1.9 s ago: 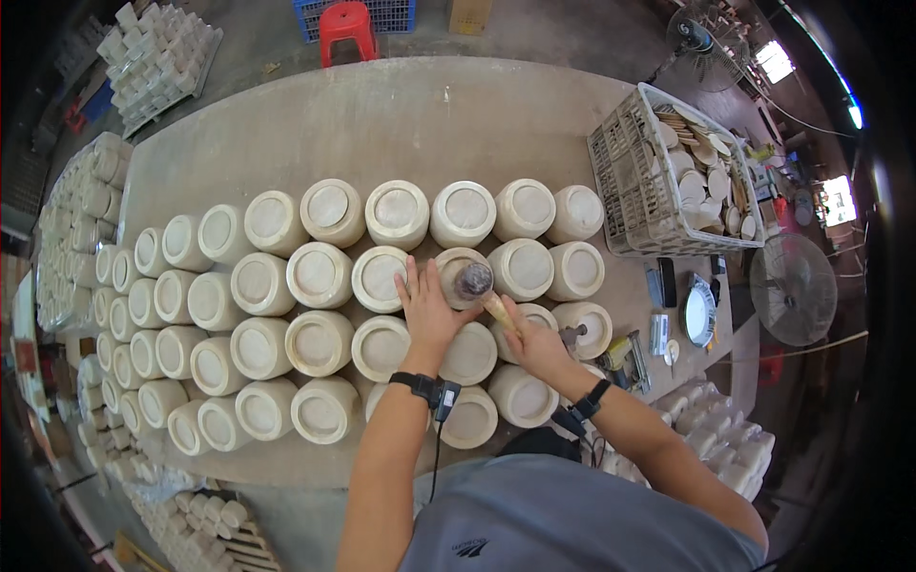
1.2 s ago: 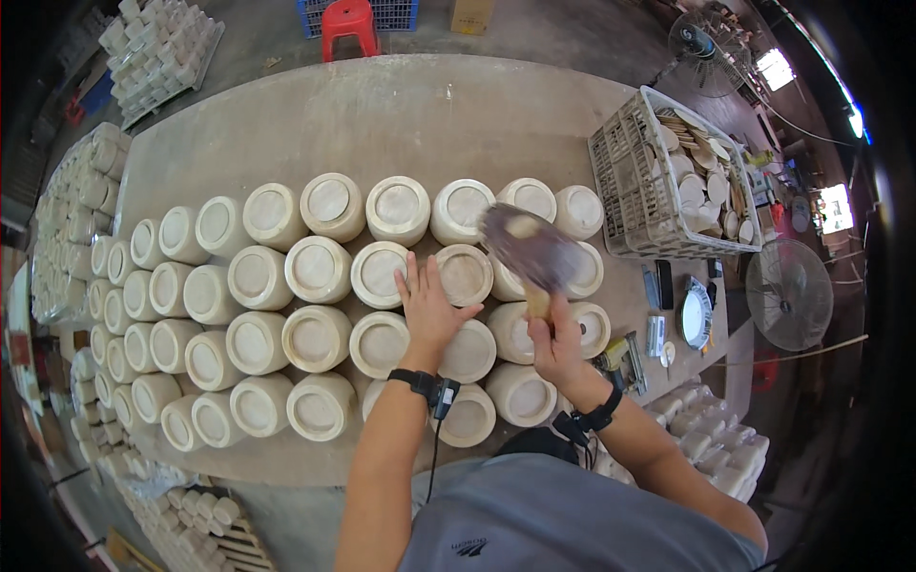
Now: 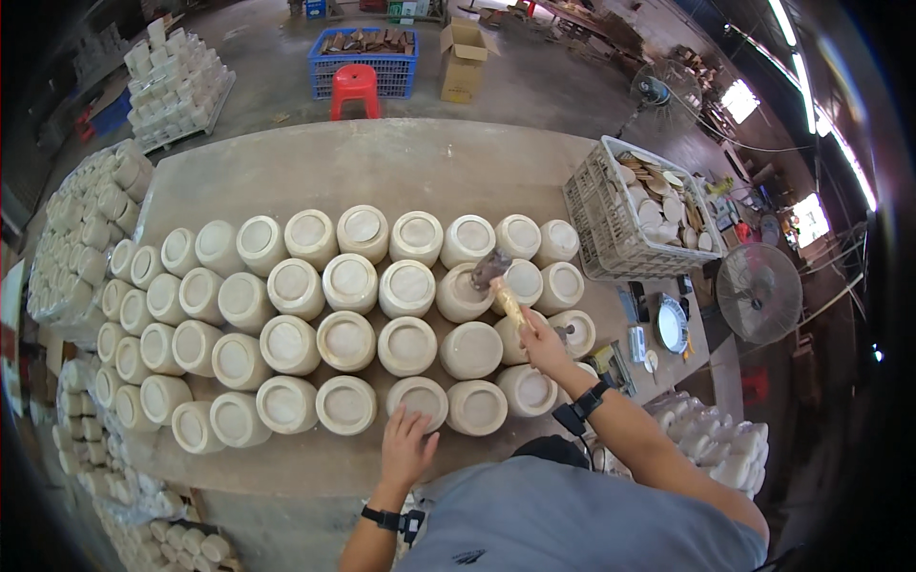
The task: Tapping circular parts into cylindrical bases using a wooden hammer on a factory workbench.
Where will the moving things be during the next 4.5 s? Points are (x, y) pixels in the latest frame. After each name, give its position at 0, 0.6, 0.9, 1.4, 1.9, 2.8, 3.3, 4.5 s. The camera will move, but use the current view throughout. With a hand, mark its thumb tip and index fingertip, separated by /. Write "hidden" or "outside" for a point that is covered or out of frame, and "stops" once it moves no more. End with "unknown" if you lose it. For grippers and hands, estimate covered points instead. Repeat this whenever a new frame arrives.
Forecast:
wooden-handled mallet with dark head: (502, 293) (482, 299) (508, 275) (500, 275) (498, 273) (488, 271) (501, 281) (533, 300)
left hand: (437, 437)/(428, 418) (448, 452)/(444, 435) (433, 497)/(421, 487) (399, 514)/(394, 513) (395, 507)/(396, 508) (400, 502)/(404, 505) (400, 507)/(399, 510) (511, 343)/(507, 304)
right hand: (521, 332)/(524, 307) (505, 344)/(504, 311) (517, 324)/(529, 291) (511, 325)/(520, 292) (509, 324)/(520, 290) (510, 315)/(513, 280) (518, 327)/(521, 295) (546, 341)/(547, 317)

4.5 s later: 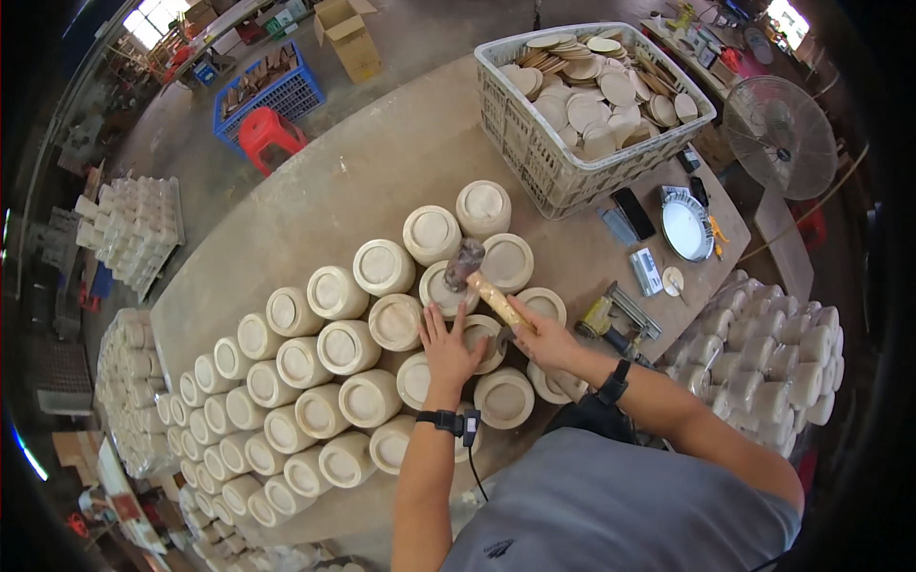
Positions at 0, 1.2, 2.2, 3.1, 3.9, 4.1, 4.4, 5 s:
wooden-handled mallet with dark head: (484, 289) (489, 277) (522, 242) (529, 265) (535, 276) (524, 252) (527, 270) (530, 260)
left hand: (485, 339)/(462, 301) (489, 336)/(476, 298) (486, 331)/(473, 299) (481, 350)/(462, 315) (439, 417)/(408, 400) (440, 414)/(406, 398) (439, 402)/(406, 387) (437, 406)/(406, 392)
right hand: (513, 331)/(510, 298) (526, 307)/(511, 271) (558, 290)/(554, 251) (564, 302)/(557, 269) (565, 298)/(563, 265) (561, 297)/(554, 261) stops

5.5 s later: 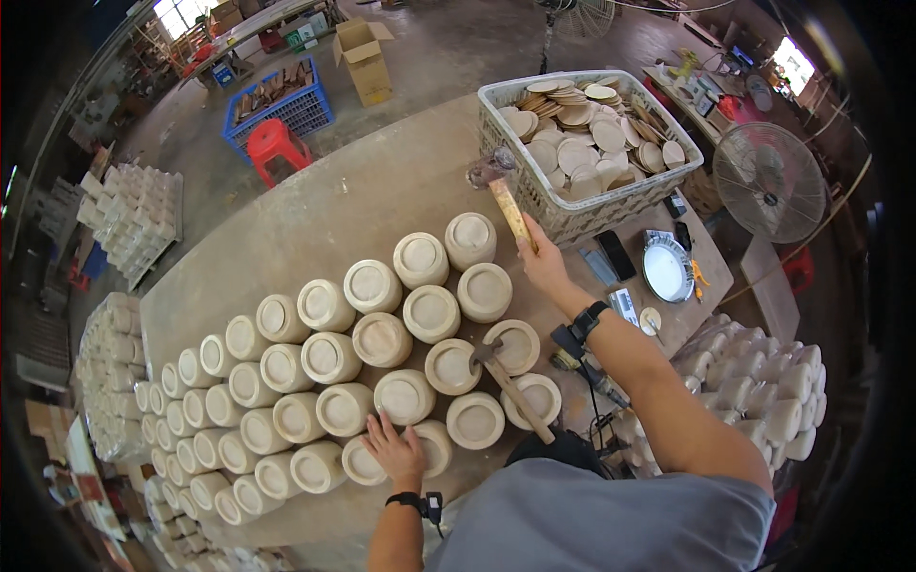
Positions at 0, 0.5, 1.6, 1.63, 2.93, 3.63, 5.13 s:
wooden-handled mallet with dark head: (505, 202) (485, 245) (484, 229) (484, 223) (493, 239) (489, 212) (481, 232)
right hand: (519, 241)/(524, 214) (508, 276)/(505, 249) (512, 267)/(510, 237) (511, 262)/(511, 231) (515, 276)/(514, 247) (511, 264)/(512, 228) (506, 268)/(503, 236)

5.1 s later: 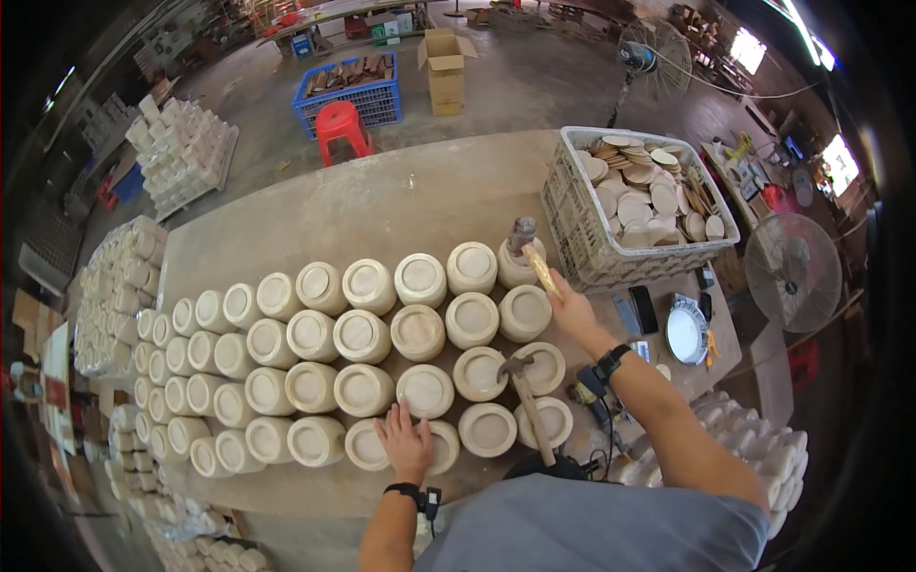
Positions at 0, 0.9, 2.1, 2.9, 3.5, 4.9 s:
wooden-handled mallet with dark head: (534, 257) (498, 263) (492, 255) (488, 257) (493, 266) (475, 269)
left hand: (424, 422)/(401, 401) (427, 422)/(402, 401) (430, 418)/(406, 397) (431, 417)/(407, 398) (432, 417)/(407, 397) (346, 487)/(327, 466)
right hand: (548, 295)/(552, 266) (521, 298)/(522, 269) (512, 291)/(513, 261) (505, 290)/(513, 257) (507, 302)/(510, 269) (486, 335)/(502, 296)

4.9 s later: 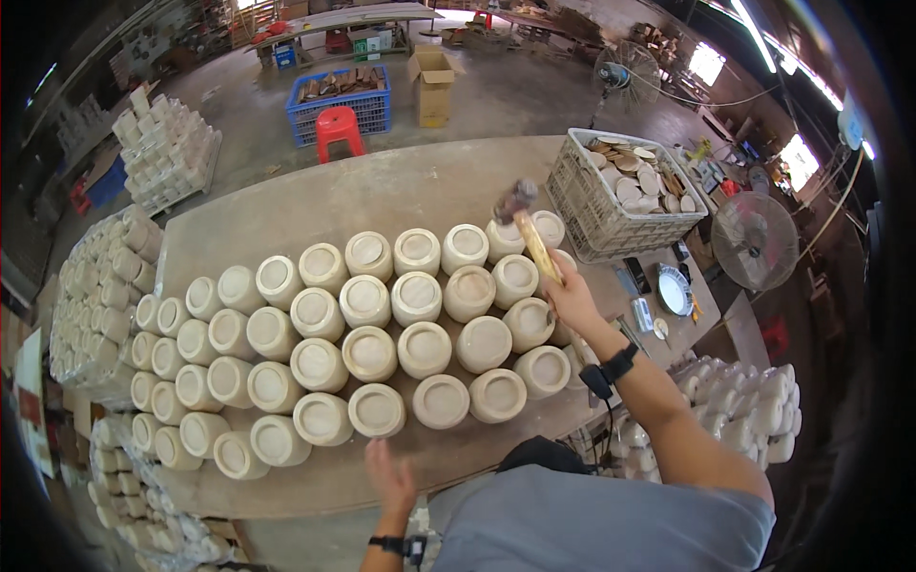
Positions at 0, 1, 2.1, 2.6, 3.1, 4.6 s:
wooden-handled mallet with dark head: (528, 230) (474, 252) (479, 234) (478, 233) (472, 230) (442, 247)
left hand: (405, 464)/(382, 443) (410, 538)/(399, 539) (408, 540)/(400, 540) (405, 535)/(398, 536) (406, 536)/(401, 537) (419, 562)/(422, 561)
right hand: (542, 283)/(549, 253) (490, 281)/(489, 253) (492, 263)/(491, 238) (493, 262)/(491, 234) (485, 263)/(486, 237) (460, 274)/(455, 248)

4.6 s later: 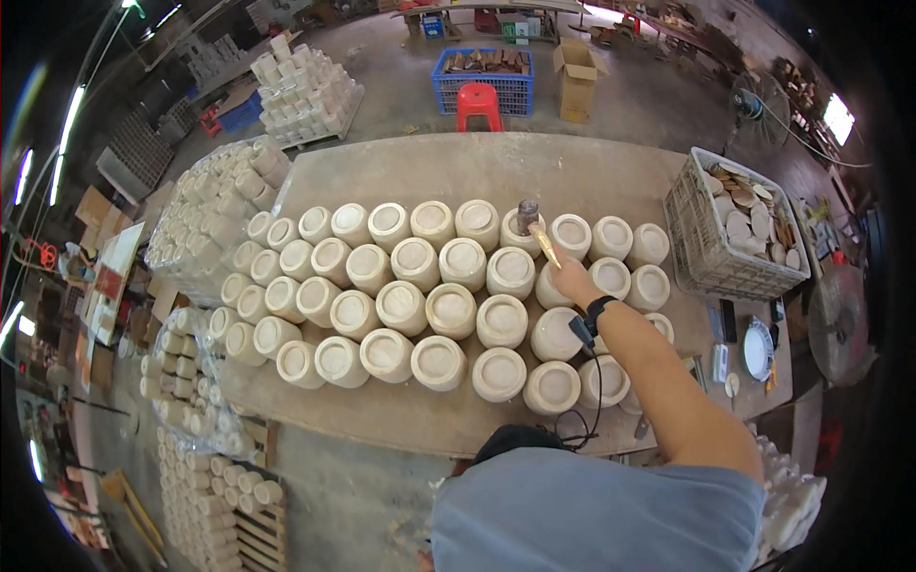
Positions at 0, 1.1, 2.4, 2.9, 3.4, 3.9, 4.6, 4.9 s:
wooden-handled mallet with dark head: (540, 235) (531, 224) (535, 238) (527, 243) (533, 244) (526, 249) (540, 315) (518, 336)
left hand: (414, 526)/(418, 528) (401, 415)/(383, 390) (436, 406)/(443, 366) (433, 410)/(438, 368) (438, 413)/(444, 371) (439, 387)/(441, 352) (448, 382)/(456, 338) (440, 378)/(451, 335)
right hand: (551, 264)/(552, 238) (541, 251)/(544, 229) (535, 298)/(554, 265) (531, 302)/(546, 270) (538, 302)/(554, 271) (530, 305)/(548, 271) (543, 362)/(562, 330) (526, 380)/(540, 351)

